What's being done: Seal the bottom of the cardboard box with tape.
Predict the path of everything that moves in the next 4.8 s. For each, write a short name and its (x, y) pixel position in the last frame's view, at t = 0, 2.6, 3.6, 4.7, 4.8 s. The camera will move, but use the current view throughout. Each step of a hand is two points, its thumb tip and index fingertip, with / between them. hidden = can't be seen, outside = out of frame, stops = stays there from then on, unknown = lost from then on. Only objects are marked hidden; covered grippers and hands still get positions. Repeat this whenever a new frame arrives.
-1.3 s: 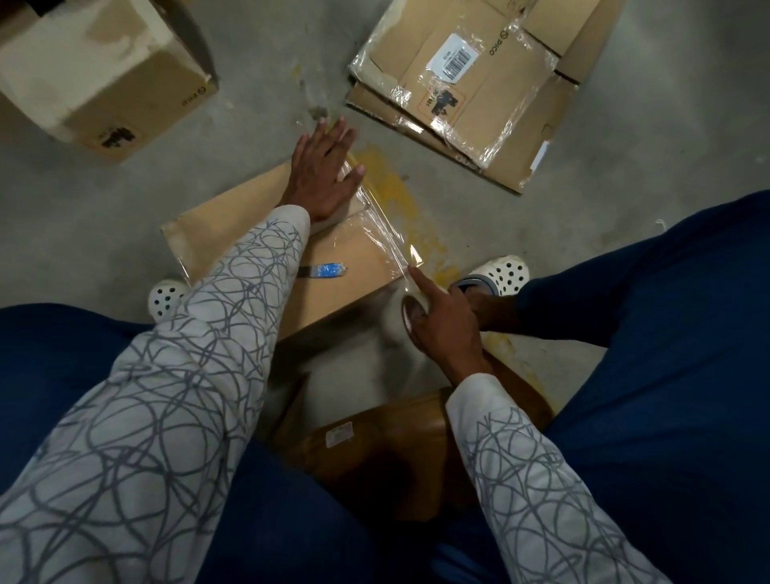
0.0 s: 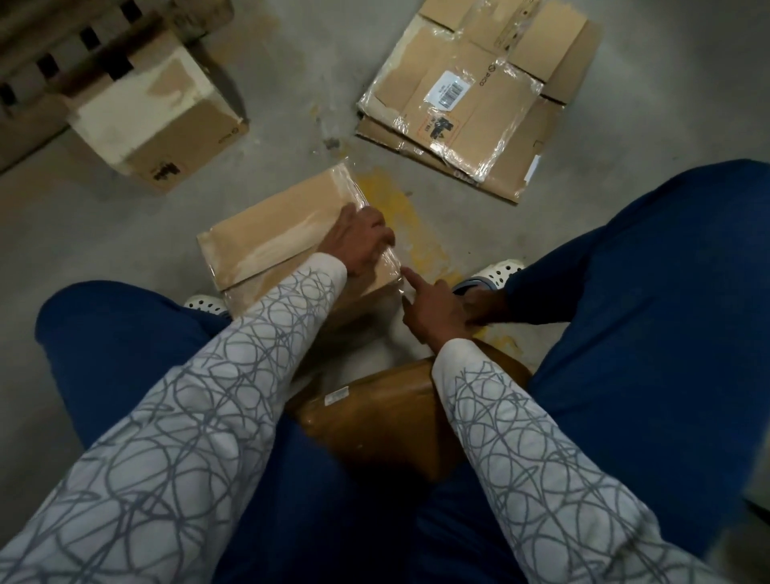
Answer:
roll of clear packing tape: (409, 301) (428, 325) (421, 328) stops
blue-handled cutter blade: hidden (373, 269) (410, 294) stops
left hand: (378, 251)/(388, 245) (420, 316)/(420, 319) (412, 322)/(412, 334) stops
right hand: (402, 297)/(403, 263) (390, 266)/(385, 259) (441, 286)/(428, 276) (432, 293)/(422, 285) (430, 292)/(421, 285)

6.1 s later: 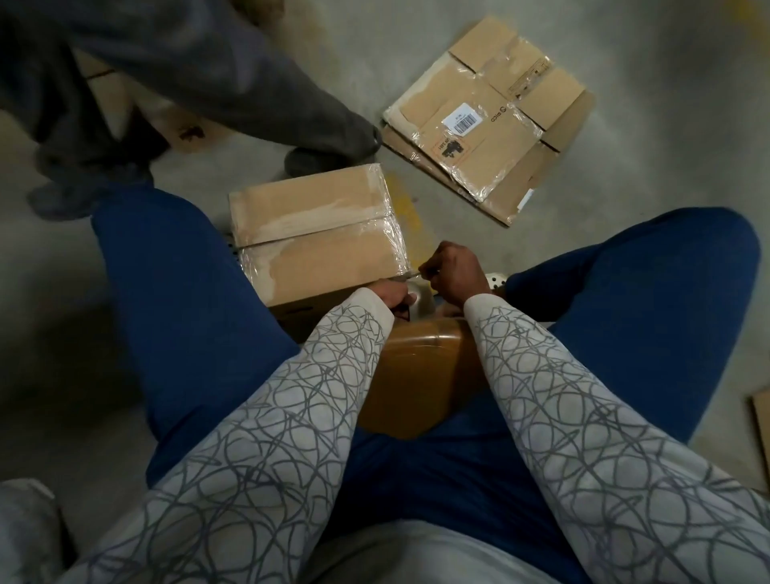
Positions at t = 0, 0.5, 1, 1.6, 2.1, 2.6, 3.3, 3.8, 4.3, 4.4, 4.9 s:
closed taped cardboard box: (320, 240) (320, 240) (320, 240) (320, 240) (328, 223) (327, 221) (321, 215) stops
roll of clear packing tape: (420, 300) (420, 303) (417, 309) (411, 310) (399, 315) (380, 289) (335, 235) (349, 258) stops
blue-handled cutter blade: (413, 275) (412, 276) (426, 286) (427, 249) (427, 218) (424, 211) hidden hidden hidden hidden hidden
left hand: (411, 298)/(406, 308) (412, 300)/(408, 312) (413, 301)/(400, 312) (396, 306)/(390, 308) (385, 306)/(382, 304) (365, 295)/(366, 284) (286, 219)/(261, 199) (339, 245)/(341, 230) (328, 248)/(326, 236) (329, 248)/(329, 238) (328, 247)/(327, 243)
right hand: (432, 280)/(424, 269) (429, 281)/(425, 273) (434, 281)/(436, 274) (434, 268)/(425, 270) (420, 237)/(423, 232) (427, 228)/(428, 223) (327, 223)/(336, 232) (345, 251)/(349, 268) (336, 260)/(351, 273) (339, 261)/(357, 275) (340, 262)/(352, 267)

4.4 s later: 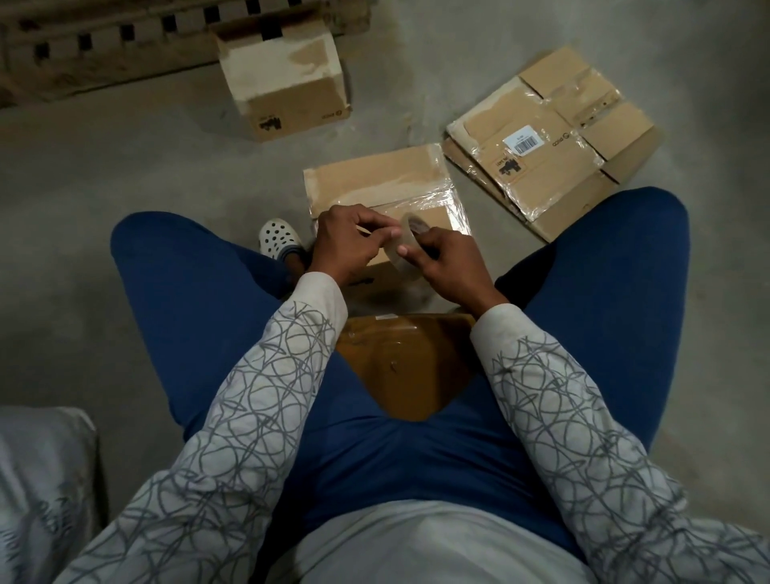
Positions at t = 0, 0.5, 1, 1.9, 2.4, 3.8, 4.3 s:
roll of clear packing tape: (408, 242) (412, 239) (417, 243) (424, 247) (420, 245) (410, 228) (409, 215)
left hand: (393, 231)/(394, 221) (393, 229)/(392, 226) (396, 235)/(397, 228) (399, 246)/(402, 243) (397, 245)/(397, 234) (393, 219)/(396, 213) (387, 211)/(389, 207)
right hand: (401, 243)/(413, 261) (403, 243)/(411, 252) (407, 248)/(414, 251) (412, 256)/(428, 267) (411, 255)/(420, 259) (403, 230)/(409, 246) (400, 221)/(402, 225)

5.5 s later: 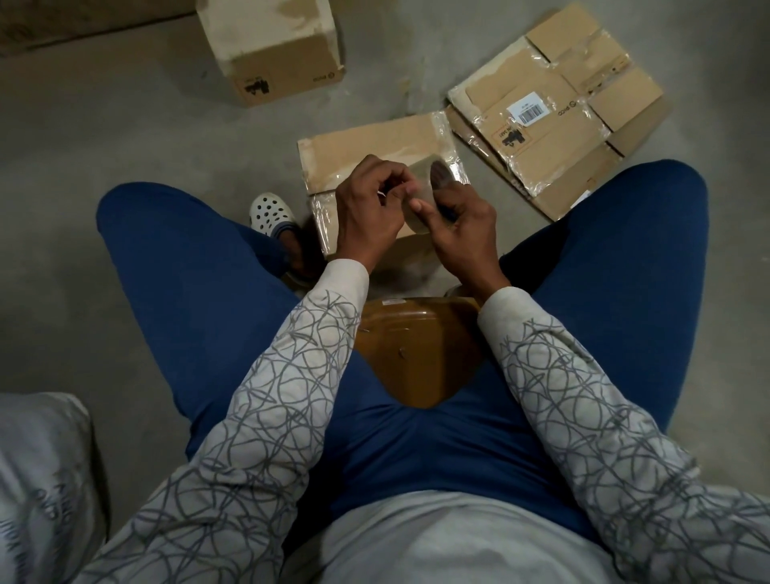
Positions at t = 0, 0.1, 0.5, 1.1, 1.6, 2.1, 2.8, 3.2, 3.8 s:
roll of clear packing tape: (427, 190) (430, 193) (429, 190) (430, 189) (391, 208) (344, 198) (392, 254) (377, 246) (368, 237)
left hand: (403, 186)/(404, 185) (406, 189)/(406, 189) (403, 188)/(403, 188) (406, 187)/(407, 184) (386, 191)/(380, 195) (348, 206)/(343, 201) (389, 240)/(388, 234) (357, 210)/(355, 223) (315, 199)/(316, 192)
right hand: (419, 198)/(421, 206) (420, 199)/(423, 211) (417, 196)/(422, 211) (422, 193)/(424, 206) (393, 198)/(395, 221) (400, 190)/(405, 181) (396, 240)/(396, 234) (379, 230)/(381, 238) (368, 236)/(380, 243)

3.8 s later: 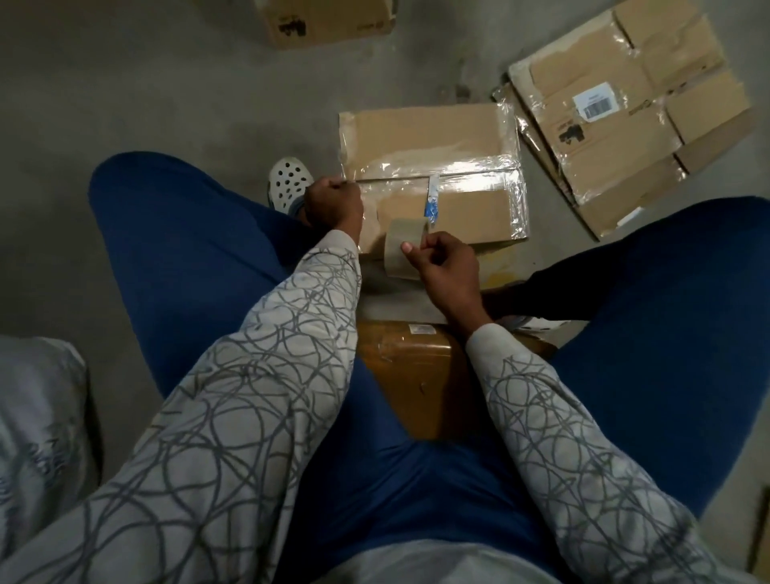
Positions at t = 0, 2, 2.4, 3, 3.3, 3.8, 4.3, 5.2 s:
roll of clear packing tape: (404, 248) (408, 247) (408, 247) (408, 247) (406, 246) (412, 241) (417, 236) (414, 231)
right hand: (405, 247)/(416, 256) (408, 241)/(420, 252) (408, 241)/(418, 253) (408, 242)/(418, 252) (406, 240)/(419, 250) (414, 235)/(423, 245) (417, 239)/(426, 240) (413, 231)/(426, 236)

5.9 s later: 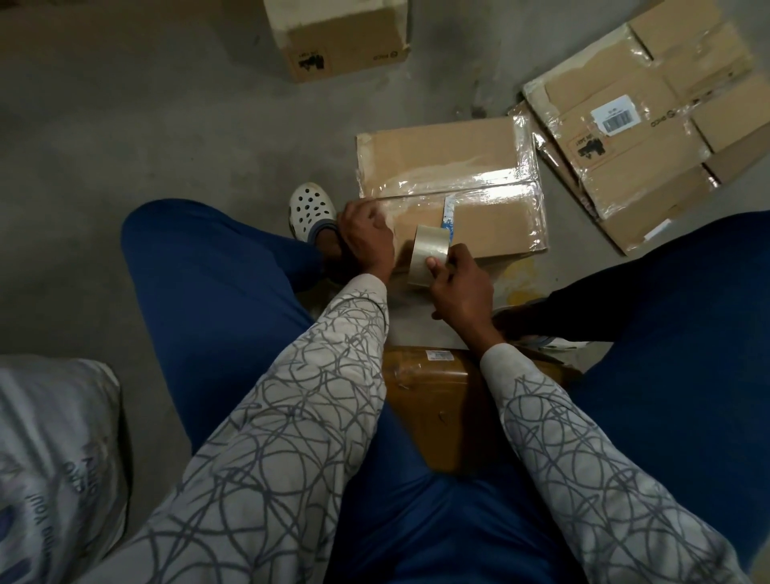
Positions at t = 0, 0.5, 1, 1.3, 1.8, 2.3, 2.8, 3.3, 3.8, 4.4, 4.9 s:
roll of clear packing tape: (430, 255) (426, 256) (423, 256) (426, 257) (463, 212) (519, 260) (492, 279) (503, 280) (499, 275) (501, 275) (493, 264)
left hand: (373, 221)/(377, 210) (359, 200)/(347, 215) (349, 228)/(337, 221) (359, 201)/(344, 198) (460, 220)/(465, 171) (510, 310)/(522, 270) (471, 281)/(476, 276) (478, 275)/(482, 276) (476, 281)/(482, 280) (474, 277)/(472, 277) (488, 281)/(478, 274)
right hand: (430, 258)/(443, 264) (426, 258)/(439, 263) (425, 259)/(435, 260) (427, 261)/(437, 263) (466, 236)/(471, 235) (546, 252)/(523, 267) (492, 295)/(497, 258) (502, 292)/(510, 257) (499, 293)/(509, 255) (499, 295)/(502, 254) (503, 283)/(505, 259)

